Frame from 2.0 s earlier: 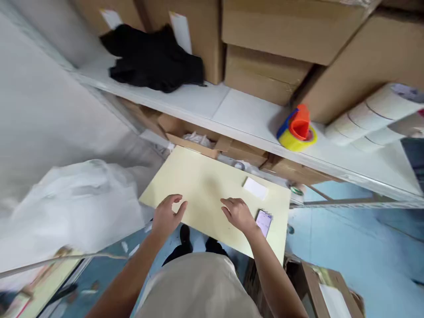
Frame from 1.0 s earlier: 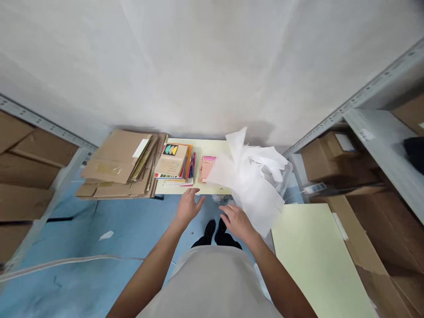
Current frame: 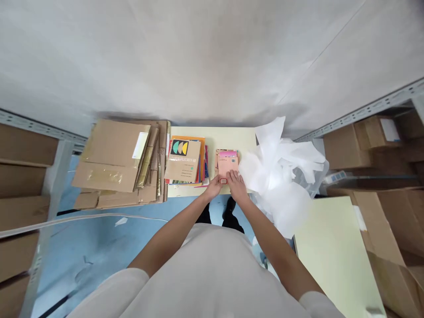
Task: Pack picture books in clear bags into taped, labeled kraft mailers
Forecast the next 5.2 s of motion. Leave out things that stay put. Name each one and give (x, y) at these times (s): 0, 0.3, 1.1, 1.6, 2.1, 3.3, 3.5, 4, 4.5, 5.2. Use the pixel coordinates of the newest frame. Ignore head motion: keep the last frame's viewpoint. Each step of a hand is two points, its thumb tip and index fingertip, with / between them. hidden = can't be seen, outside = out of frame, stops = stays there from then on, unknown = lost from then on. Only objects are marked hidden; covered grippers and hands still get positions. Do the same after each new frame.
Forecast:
pink picture book with tree cover: (227, 168) (222, 174) (255, 222) (360, 299) outside outside outside outside outside outside
left hand: (223, 185)/(227, 177) (219, 184)/(218, 182) (241, 216)/(238, 216) (336, 285)/(322, 273) outside/(361, 308) outside outside outside outside outside
right hand: (232, 185)/(226, 174) (221, 187)/(216, 181) (278, 211)/(274, 204) outside/(360, 288) outside outside outside outside outside outside

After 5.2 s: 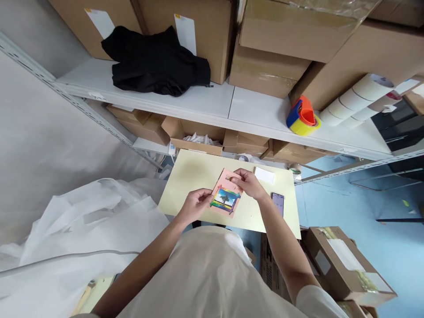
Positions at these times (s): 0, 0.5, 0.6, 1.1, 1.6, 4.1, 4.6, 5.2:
pink picture book with tree cover: (227, 193) (219, 187) (218, 188) (205, 178) (189, 162) stops
orange and blue tape dispenser: (303, 117) (303, 117) (303, 117) (303, 117) hidden (303, 121) (295, 123) (292, 124)
left hand: (216, 197)/(216, 197) (206, 193)/(206, 188) (205, 193)/(205, 187) (197, 187)/(197, 178) (184, 169)/(185, 166) (303, 124)/(295, 117) (296, 128)/(285, 120) (285, 130)/(283, 119)
right hand: (231, 179)/(233, 178) (229, 195)/(229, 186) (227, 195)/(228, 186) (212, 182)/(213, 177) (196, 167)/(195, 165) unknown

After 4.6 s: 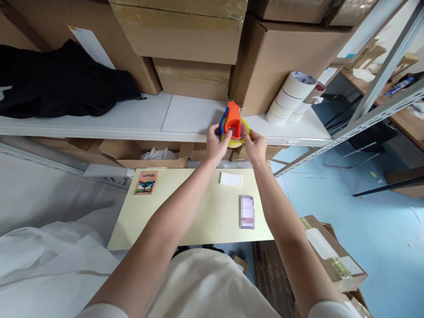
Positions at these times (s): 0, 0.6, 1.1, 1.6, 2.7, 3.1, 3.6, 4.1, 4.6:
orange and blue tape dispenser: (233, 125) (232, 125) (228, 135) (219, 169) (221, 205) stops
left hand: (230, 130)/(220, 124) (224, 133)/(218, 122) (220, 143)/(212, 132) (211, 179)/(204, 171) (217, 216)/(214, 208) (203, 227)/(203, 222) (187, 231)/(186, 228) (160, 242)/(159, 239) (86, 317)/(89, 310)
right hand: (244, 134)/(241, 133) (238, 105)/(237, 94) (243, 107)/(244, 96) (233, 177)/(237, 160) (230, 210)/(230, 202) (240, 222)/(244, 216) (235, 228)/(236, 220) (195, 231)/(193, 219) (148, 260)/(149, 242)

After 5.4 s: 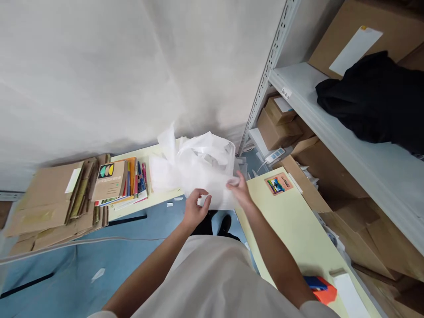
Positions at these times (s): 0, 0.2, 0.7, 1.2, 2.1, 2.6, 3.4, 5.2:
pink picture book with tree cover: (279, 184) (279, 184) (279, 184) (279, 184) (279, 184) (279, 184) (280, 245) (290, 242)
translucent white wrapping sheet: (217, 187) (235, 181) (292, 196) (280, 209) (268, 224) (271, 223) (271, 223) (281, 233)
left hand: (208, 195)/(207, 194) (226, 180)/(220, 156) (244, 179)/(246, 177) unknown
right hand: (226, 183)/(237, 169) (253, 183)/(256, 166) (336, 221)/(372, 225) unknown

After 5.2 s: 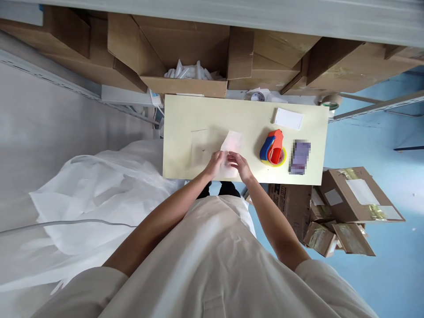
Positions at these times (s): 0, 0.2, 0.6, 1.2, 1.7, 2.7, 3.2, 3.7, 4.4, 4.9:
pink picture book with tree cover: (230, 148) (226, 149) (228, 150) (236, 150) (220, 148) (192, 122) (187, 115) stops
translucent white wrapping sheet: (220, 152) (218, 152) (219, 150) (228, 152) (220, 150) (192, 123) (187, 117) (187, 112) stops
left hand: (224, 150)/(229, 152) (213, 148)/(213, 149) (223, 155)/(220, 155) (233, 163)/(236, 161) (211, 152)/(215, 159) (184, 135)/(182, 130) (186, 138)/(177, 129) (203, 161)/(197, 151) (152, 275)/(152, 265) outside
right hand: (237, 153)/(228, 153) (236, 149)/(225, 151) (236, 155)/(238, 153) (238, 161)/(240, 157) (211, 160)/(217, 151) (196, 142)/(200, 131) (191, 139)/(198, 126) (203, 174)/(206, 163) (162, 254)/(155, 251) outside

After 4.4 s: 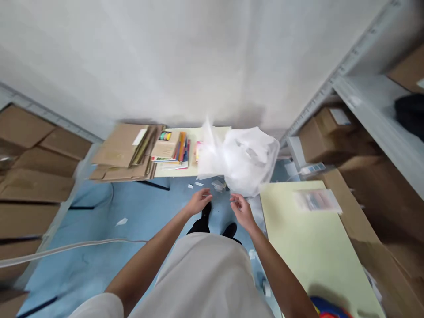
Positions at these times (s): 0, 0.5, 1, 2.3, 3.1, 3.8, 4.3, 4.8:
flat kraft cardboard mailer box: (121, 145) (121, 145) (118, 144) (137, 155) (265, 276) (339, 267) (331, 259) (329, 249)
left hand: (214, 196)/(212, 191) (125, 175)/(127, 177) (106, 161)/(113, 161) (98, 141)/(101, 141) (263, 241)/(271, 236) (319, 226)/(312, 222) (321, 225)/(316, 222) (319, 216)/(333, 210)
right hand: (233, 203)/(231, 196) (146, 181)/(144, 172) (125, 157)/(131, 151) (157, 145)/(173, 136) outside outside outside/(352, 300) (359, 317)/(361, 301)

